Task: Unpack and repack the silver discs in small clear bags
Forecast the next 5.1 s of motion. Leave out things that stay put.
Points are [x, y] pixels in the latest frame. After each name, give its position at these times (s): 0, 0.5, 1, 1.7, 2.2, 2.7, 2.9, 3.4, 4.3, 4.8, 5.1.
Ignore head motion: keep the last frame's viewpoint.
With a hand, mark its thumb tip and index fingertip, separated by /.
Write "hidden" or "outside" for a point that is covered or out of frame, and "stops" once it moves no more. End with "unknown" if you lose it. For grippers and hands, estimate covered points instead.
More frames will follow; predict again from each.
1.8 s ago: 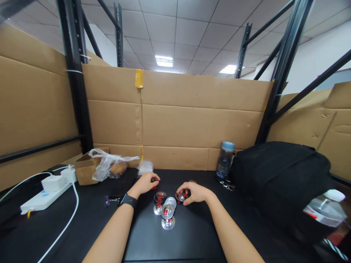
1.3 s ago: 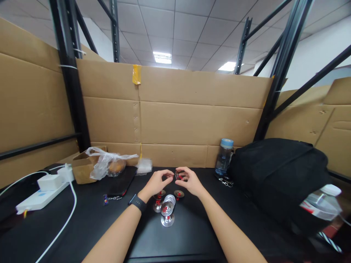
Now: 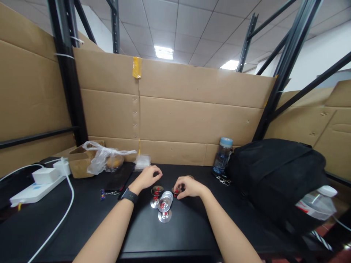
silver disc: [178, 191] [174, 179] [176, 179] [188, 179] [189, 178] hidden hidden hidden hidden hidden hidden
silver disc: [157, 191] [157, 191] [157, 191] [158, 191] [158, 192] [166, 176] [172, 174] [175, 175] [190, 178] hidden hidden
silver disc: hidden hidden hidden hidden hidden [157, 193] [157, 193] [157, 193] [156, 194] [164, 180] [173, 175]
left hand: [162, 175]/[162, 177] [173, 181]/[174, 180] [161, 174]/[161, 176] [158, 187]/[158, 186] [159, 190]/[161, 191] [162, 174]/[165, 175] [167, 172]/[169, 173] [168, 172]/[168, 175] [155, 194]/[158, 194] [163, 179]/[163, 180] [170, 174]/[172, 175]
right hand: [178, 201]/[175, 193] [176, 179]/[176, 177] [178, 176]/[179, 175] [191, 177]/[191, 176] [190, 176]/[187, 176] [175, 181]/[174, 169] [168, 183]/[168, 170] [174, 181]/[172, 170] [188, 181]/[188, 175] [169, 185]/[167, 172] [170, 180]/[170, 168]

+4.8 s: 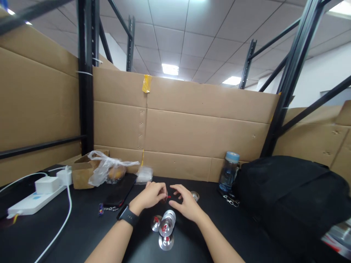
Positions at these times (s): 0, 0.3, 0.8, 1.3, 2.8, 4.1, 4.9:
silver disc: [167, 197] [177, 191] [197, 189] [195, 194] hidden hidden hidden
silver disc: [166, 227] [166, 227] [166, 227] [166, 227] [178, 198] [194, 194] [194, 195]
silver disc: [169, 217] [169, 217] [169, 217] [169, 217] [169, 217] [169, 217] [173, 209]
left hand: [165, 195]/[165, 196] [174, 190]/[175, 191] [152, 190]/[155, 188] [162, 198]/[164, 195] [178, 193]/[177, 193] [152, 195]/[155, 193] [171, 207]/[171, 212]
right hand: [172, 203]/[170, 188] [173, 197]/[173, 183] [197, 193]/[194, 186] [195, 201]/[193, 192] [178, 206]/[179, 195] [193, 201]/[193, 192] [193, 195]/[192, 191]

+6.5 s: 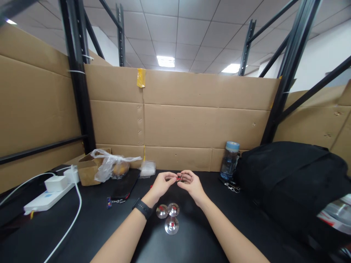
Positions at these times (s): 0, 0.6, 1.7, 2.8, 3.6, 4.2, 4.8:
silver disc: [180, 178] [196, 185] hidden hidden hidden hidden hidden
silver disc: [173, 210] [173, 210] [177, 191] [179, 182] [196, 184] hidden hidden
silver disc: [162, 211] [162, 211] [162, 211] [162, 211] [162, 211] [175, 195] [180, 180]
left hand: [178, 179]/[178, 179] [158, 188]/[162, 184] [176, 187]/[178, 190] [175, 185]/[176, 182] [164, 206]/[166, 199] [172, 191]/[174, 193] [173, 180]/[174, 177]
right hand: [177, 184]/[182, 175] [197, 189]/[197, 183] [176, 197]/[174, 188] [179, 188]/[181, 177] [196, 188]/[195, 184] [176, 199]/[176, 189] [178, 187]/[179, 174]

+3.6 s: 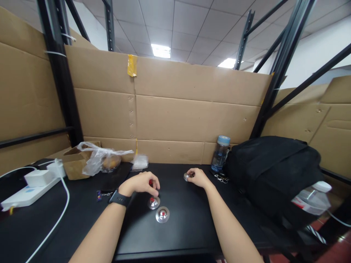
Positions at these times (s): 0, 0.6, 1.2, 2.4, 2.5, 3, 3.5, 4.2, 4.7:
silver disc: [154, 202] [167, 186] [172, 173] [188, 176] [189, 176] [188, 176] hidden hidden hidden
silver disc: [162, 214] [162, 214] [162, 214] [162, 214] [162, 214] [164, 212] [170, 183] [173, 173] [170, 173]
left hand: [156, 196]/[158, 190] [164, 183]/[166, 184] [165, 172]/[166, 170] [163, 203]/[167, 193] [163, 218]/[170, 206] [165, 210]/[168, 209] [168, 179]/[168, 180] [165, 169]/[166, 171] [170, 174]/[171, 173]
right hand: [188, 180]/[187, 176] [167, 190]/[168, 180] [171, 179]/[172, 167] [187, 182]/[187, 176] [187, 180]/[187, 176] [187, 181]/[186, 169] [168, 193]/[166, 180] [171, 181]/[171, 169] [170, 182]/[170, 168]

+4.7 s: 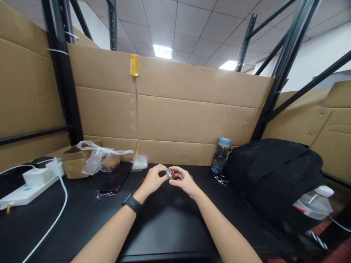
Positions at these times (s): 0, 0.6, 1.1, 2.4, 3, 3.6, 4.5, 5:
silver disc: [171, 174] [187, 170] [188, 177] hidden hidden hidden hidden hidden
left hand: [171, 175]/[172, 174] [149, 175]/[149, 176] [155, 180]/[154, 172] [155, 185]/[154, 175] [155, 185]/[155, 175] [152, 179]/[152, 176] [166, 169]/[166, 168] [168, 172]/[169, 173]
right hand: [170, 183]/[170, 169] [183, 174]/[185, 167] [186, 181]/[188, 177] [183, 183]/[186, 170] [183, 183]/[184, 174] [187, 178]/[188, 174] [174, 173]/[172, 167] [170, 175]/[169, 167]

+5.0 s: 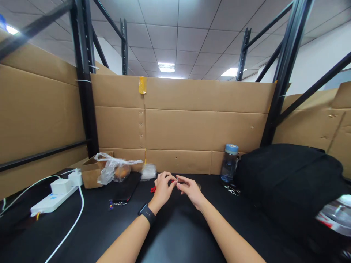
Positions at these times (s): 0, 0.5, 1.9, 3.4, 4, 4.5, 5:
left hand: [175, 181]/[176, 182] [177, 182]/[177, 183] [176, 182]/[177, 183] [162, 197]/[160, 186] stops
right hand: [177, 184]/[176, 176] [179, 183]/[177, 178] [177, 187]/[177, 181] [195, 195]/[197, 184] [195, 194]/[197, 184] [195, 194]/[197, 184] [194, 190]/[197, 176]

